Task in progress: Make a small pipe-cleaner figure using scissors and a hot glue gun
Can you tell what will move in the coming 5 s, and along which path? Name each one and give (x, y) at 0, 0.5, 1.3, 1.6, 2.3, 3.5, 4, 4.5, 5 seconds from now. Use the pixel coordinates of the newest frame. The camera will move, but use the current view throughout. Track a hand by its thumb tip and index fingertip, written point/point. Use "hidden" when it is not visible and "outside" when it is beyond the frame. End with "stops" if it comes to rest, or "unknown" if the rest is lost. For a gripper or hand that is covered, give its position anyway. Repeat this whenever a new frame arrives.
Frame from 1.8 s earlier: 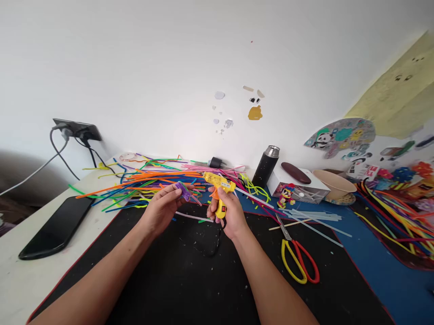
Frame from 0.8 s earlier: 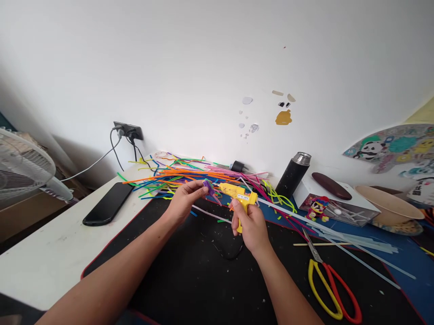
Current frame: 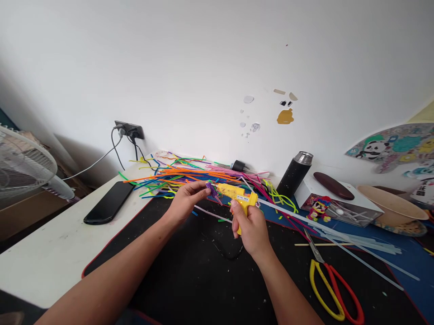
purple and green pipe-cleaner piece: (212, 189) (212, 189) (211, 189) (210, 188) (208, 186) (206, 184) stops
left hand: (212, 190)/(213, 186) (212, 191)/(214, 186) (211, 189)/(211, 186) (210, 188)/(210, 183) (209, 187)/(211, 181) (208, 186)/(208, 179) stops
right hand: (232, 198)/(231, 217) (233, 198)/(232, 219) (233, 198)/(234, 221) (232, 198)/(233, 221) (232, 198)/(234, 223) stops

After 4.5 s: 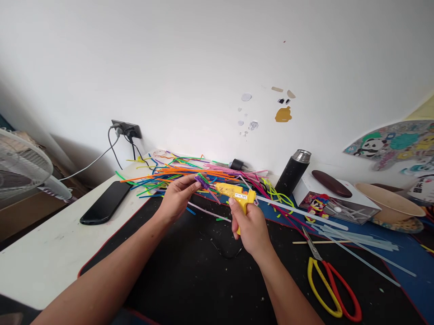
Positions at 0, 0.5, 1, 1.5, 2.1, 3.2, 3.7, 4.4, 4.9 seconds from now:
purple and green pipe-cleaner piece: (201, 182) (201, 181) (200, 180) (201, 181) (206, 185) (209, 189) (208, 187) (206, 184) (205, 184)
left hand: (203, 183)/(204, 176) (203, 183)/(204, 176) (201, 182)/(202, 176) (202, 182)/(203, 176) (206, 187)/(207, 181) (209, 191)/(211, 185) (207, 189)/(209, 184) (205, 187)/(207, 180) (205, 186)/(206, 181)

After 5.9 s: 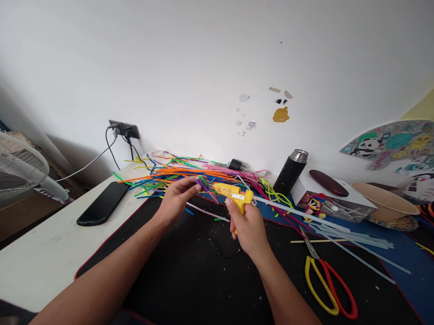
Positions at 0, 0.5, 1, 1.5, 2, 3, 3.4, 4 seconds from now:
yellow hot glue gun: (235, 195) (240, 193) (265, 227) (261, 237) (267, 240) stops
purple and green pipe-cleaner piece: (201, 183) (197, 180) (200, 183) (201, 185) (203, 187) (204, 189) (206, 195) (208, 194)
small pink pipe-cleaner piece: hidden hidden (231, 217) (231, 217) (231, 217) (225, 206) (216, 194) (230, 196)
left hand: (202, 186)/(204, 179) (198, 181)/(199, 178) (201, 184)/(204, 182) (200, 185)/(204, 182) (204, 187)/(206, 186) (204, 188)/(206, 189) (205, 194)/(213, 192) (208, 193)/(213, 193)
right hand: (226, 196)/(232, 222) (236, 193)/(231, 206) (270, 217)/(260, 222) (267, 233)/(253, 248) (238, 225)/(239, 231) (224, 201)/(227, 207) (218, 193)/(221, 196) (232, 193)/(233, 198)

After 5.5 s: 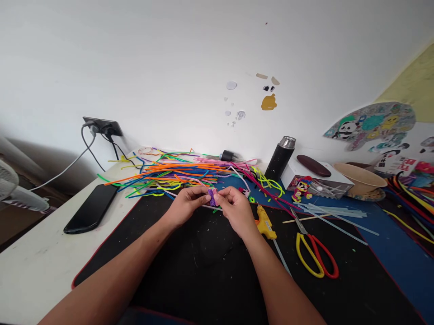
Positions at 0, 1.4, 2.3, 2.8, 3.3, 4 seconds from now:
left hand: (213, 197)/(215, 195) (212, 196)/(214, 187) (208, 190)/(210, 186) (210, 192)/(210, 190) stops
right hand: (215, 193)/(218, 198) (209, 195)/(212, 203) (210, 196)/(213, 193) (210, 196)/(210, 201) (209, 196)/(211, 204) (209, 196)/(213, 205)

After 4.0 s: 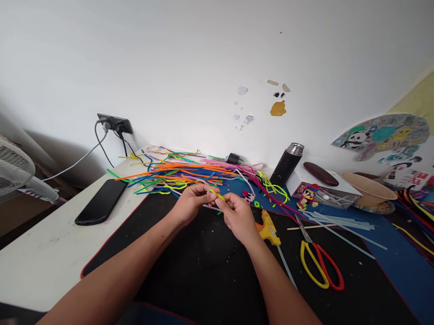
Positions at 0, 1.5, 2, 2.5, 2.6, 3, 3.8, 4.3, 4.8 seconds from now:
left hand: (219, 195)/(218, 194) (216, 192)/(214, 196) (213, 187)/(212, 193) (217, 193)/(216, 196) (217, 194)/(216, 197) (214, 189)/(214, 191) (221, 198)/(221, 188) (215, 187)/(216, 188) (216, 189)/(216, 190)
right hand: (216, 197)/(219, 207) (219, 195)/(221, 208) (227, 190)/(225, 195) (219, 196)/(219, 197) (219, 195)/(220, 198) (223, 191)/(222, 198) (225, 191)/(225, 201) (226, 190)/(221, 198) (224, 191)/(222, 199)

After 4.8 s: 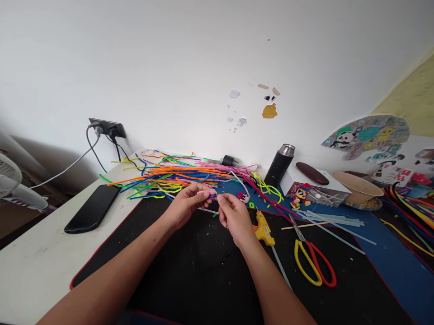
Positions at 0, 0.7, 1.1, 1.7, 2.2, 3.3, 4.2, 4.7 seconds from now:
purple and green pipe-cleaner piece: (212, 195) (212, 196) (212, 194) (207, 189) (226, 215) (247, 225) (209, 197) (213, 207)
small pink pipe-cleaner piece: (213, 192) (213, 192) (213, 191) (207, 186) (226, 211) (248, 219) (210, 193) (214, 202)
left hand: (210, 192)/(210, 193) (211, 193)/(211, 193) (210, 193)/(210, 192) (205, 187)/(206, 188) (224, 213)/(223, 210) (249, 221)/(244, 219) (212, 200)/(213, 191) (215, 206)/(217, 201)
right hand: (218, 193)/(216, 201) (218, 193)/(216, 202) (217, 194)/(217, 202) (213, 222)/(210, 231) (259, 240)/(248, 246) (255, 248)/(243, 260) (214, 189)/(212, 202) (219, 195)/(216, 208)

